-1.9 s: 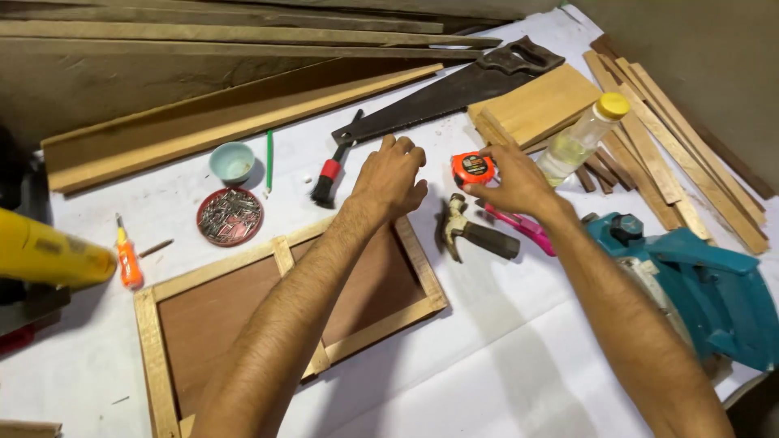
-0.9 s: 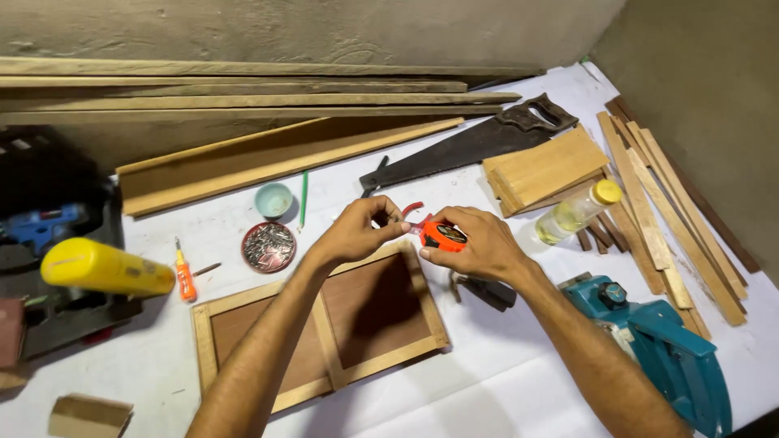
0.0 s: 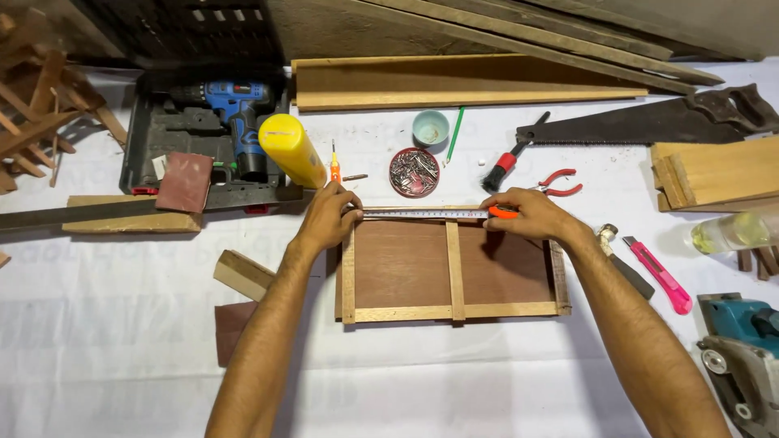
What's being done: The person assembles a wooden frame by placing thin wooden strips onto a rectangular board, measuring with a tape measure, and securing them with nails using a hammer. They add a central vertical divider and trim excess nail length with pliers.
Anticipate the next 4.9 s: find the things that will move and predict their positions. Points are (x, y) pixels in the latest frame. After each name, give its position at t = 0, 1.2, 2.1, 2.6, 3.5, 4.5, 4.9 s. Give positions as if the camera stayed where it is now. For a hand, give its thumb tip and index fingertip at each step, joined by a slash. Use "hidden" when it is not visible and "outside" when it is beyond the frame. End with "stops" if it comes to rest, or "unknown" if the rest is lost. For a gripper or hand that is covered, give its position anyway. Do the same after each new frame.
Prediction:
orange tape measure: (503, 212) (516, 213) (611, 204) (606, 202) (606, 201) (260, 252) (270, 243)
left hand: (361, 215)/(358, 209) (370, 210)/(366, 203) (458, 213)/(455, 206) (458, 213)/(454, 206) (465, 195)/(464, 187) (257, 252)/(243, 238) (268, 248)/(260, 232)
right hand: (488, 227)/(485, 207) (499, 227)/(495, 212) (595, 217)/(586, 201) (591, 216)/(582, 201) (585, 206)/(585, 172) (252, 279)/(274, 241) (284, 265)/(288, 226)

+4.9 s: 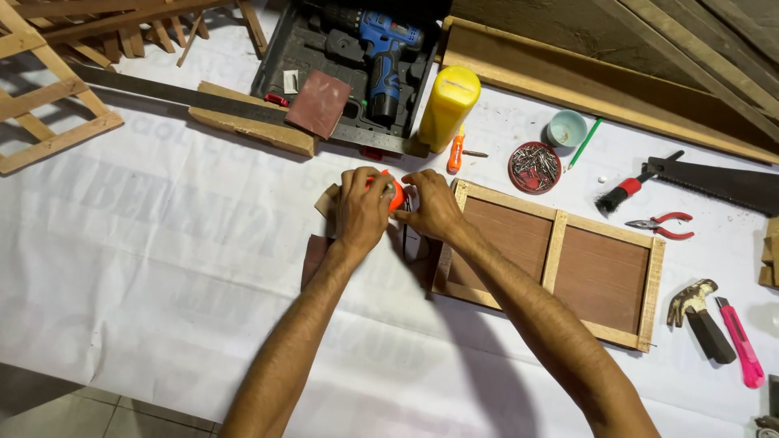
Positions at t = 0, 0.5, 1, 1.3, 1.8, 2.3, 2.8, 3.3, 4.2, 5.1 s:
orange tape measure: (388, 192) (370, 198) stops
claw hammer with black handle: (704, 324) (704, 324) (704, 324) (704, 324) (686, 306) (721, 272) (581, 241) (580, 255) (588, 261) (587, 257)
left hand: (391, 198)/(389, 179) (401, 236)/(405, 235) (500, 237)/(509, 227) (633, 269)/(643, 268) (663, 285)/(672, 281) (576, 244)/(572, 241) (551, 259)/(554, 254) (550, 262)/(553, 258) (556, 229)/(559, 221) (569, 229)/(566, 223)
right hand: (394, 219)/(408, 181) (465, 209)/(474, 194) (563, 254)/(572, 243) (663, 290)/(677, 278) (693, 323)/(712, 316) (712, 280)/(703, 289) (555, 260)/(579, 228) (555, 277)/(585, 244) (555, 289)/(586, 262) (551, 286)/(582, 262)

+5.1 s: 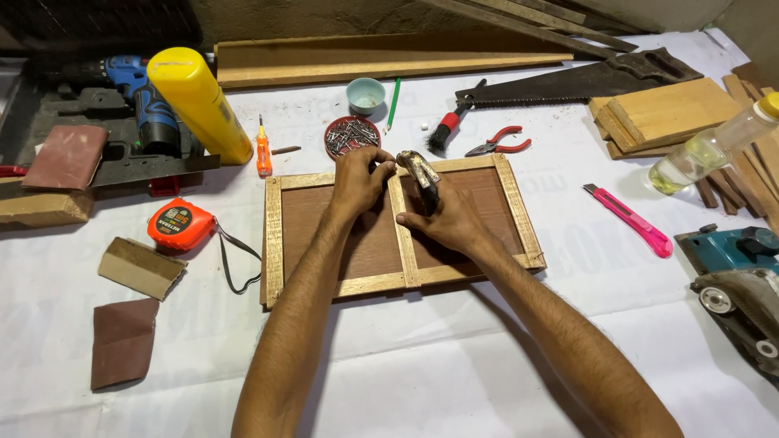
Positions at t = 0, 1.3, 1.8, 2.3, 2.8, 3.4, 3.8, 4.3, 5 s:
claw hammer with black handle: (424, 181) (421, 153) (420, 157) (423, 160) (418, 155) (416, 148) (457, 151) (577, 213) (593, 260)
left hand: (394, 164)/(391, 162) (394, 169)/(390, 166) (395, 168)/(391, 164) (395, 169)/(392, 168) (404, 180)/(382, 151) (401, 181)/(381, 153) (407, 182)/(383, 152) (532, 221)/(534, 184) (505, 243)/(497, 215)
right hand: (398, 221)/(416, 185) (417, 164)/(430, 179) (415, 176)/(428, 185) (418, 178)/(426, 187) (413, 166)/(425, 180) (407, 166)/(412, 176) (455, 160)/(460, 179) (576, 225)/(588, 223) (532, 228)/(540, 211)

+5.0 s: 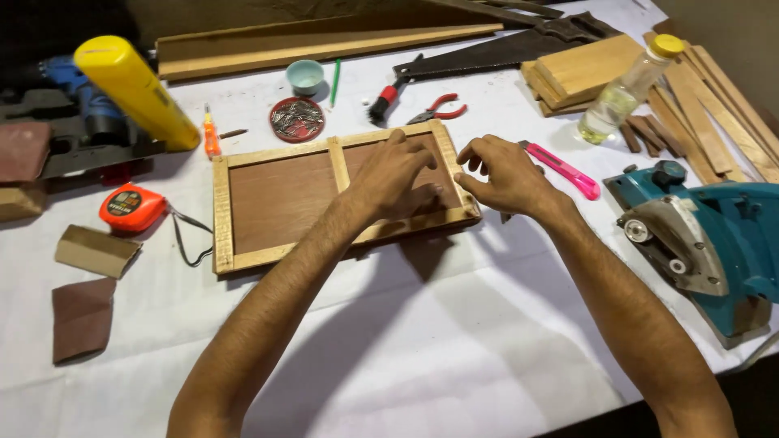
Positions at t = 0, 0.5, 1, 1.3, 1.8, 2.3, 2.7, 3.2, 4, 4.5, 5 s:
orange tape measure: (133, 209) (133, 209) (133, 209) (133, 209) (133, 209) (115, 198) (125, 192) (120, 159) (329, 113) (313, 131) (352, 193)
left hand: (437, 194)/(429, 169) (353, 251)/(342, 224) (353, 248)/(339, 239) (354, 249)/(340, 240) (228, 222)/(210, 204) (142, 215)/(91, 175) (144, 217)/(99, 168) (147, 183)/(63, 120) (285, 145)/(298, 98) (288, 124)/(285, 112) (285, 199)/(275, 205)
right hand: (460, 177)/(467, 161) (364, 240)/(354, 212) (359, 246)/(361, 228) (360, 246)/(363, 228) (287, 226)/(298, 199) (138, 218)/(132, 169) (141, 205)/(138, 173) (136, 132)/(129, 170) (318, 98)/(321, 79) (298, 157)/(277, 105) (319, 218)/(314, 189)

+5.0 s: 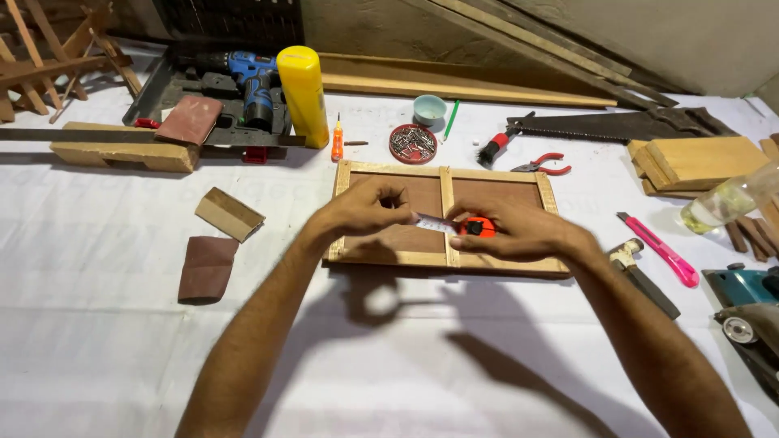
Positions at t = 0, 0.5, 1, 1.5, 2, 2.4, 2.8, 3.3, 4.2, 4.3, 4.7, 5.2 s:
orange tape measure: (476, 229) (520, 256) (509, 255) (506, 255) (517, 244) (391, 200) (249, 174) (275, 201) (273, 203) (275, 201) (273, 196) (280, 214)
folded tan sandpaper: (229, 214) (229, 214) (229, 214) (229, 214) (229, 214) (229, 214) (229, 214) (229, 214) (243, 216) (241, 214) (230, 221) (276, 179)
left hand: (411, 217)/(398, 220) (358, 259)/(347, 253) (348, 261)/(341, 255) (345, 261)/(339, 257) (360, 243)/(354, 237) (367, 208)/(361, 178) (241, 176)/(232, 167) (268, 209)/(251, 197) (213, 219)/(228, 191) (216, 214)/(218, 201) (224, 228)/(216, 199) (264, 194)/(260, 184)
right hand: (453, 243)/(445, 216) (501, 279)/(500, 260) (496, 276)/(495, 263) (492, 276)/(492, 262) (497, 268)/(498, 248) (376, 231)/(387, 183) (241, 214)/(236, 145) (278, 228)/(259, 186) (252, 206)/(260, 191) (250, 203)/(262, 188) (257, 192)/(267, 178) (277, 193)/(284, 159)

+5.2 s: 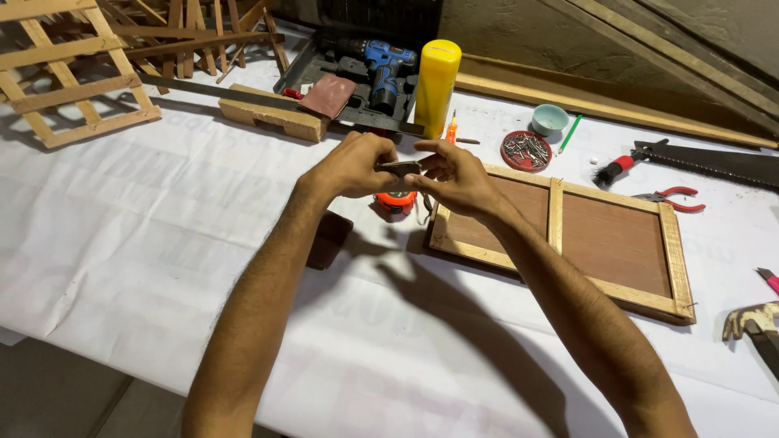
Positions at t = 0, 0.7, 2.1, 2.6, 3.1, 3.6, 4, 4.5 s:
folded tan sandpaper: (399, 168) (561, 222) (543, 228) (534, 259) (535, 230) (535, 241) (535, 271) (536, 223)
left hand: (393, 179)/(390, 169) (554, 224)/(556, 220) (526, 228)/(554, 217) (523, 266)/(543, 257) (526, 228)/(544, 216) (525, 241)/(538, 231) (519, 273)/(541, 256) (523, 219)/(544, 206)
right hand: (407, 180)/(417, 149) (605, 236)/(590, 225) (575, 255)/(558, 218) (562, 291)/(554, 256) (571, 256)/(552, 215) (575, 273)/(553, 231) (563, 300)/(554, 262) (562, 240)/(553, 210)

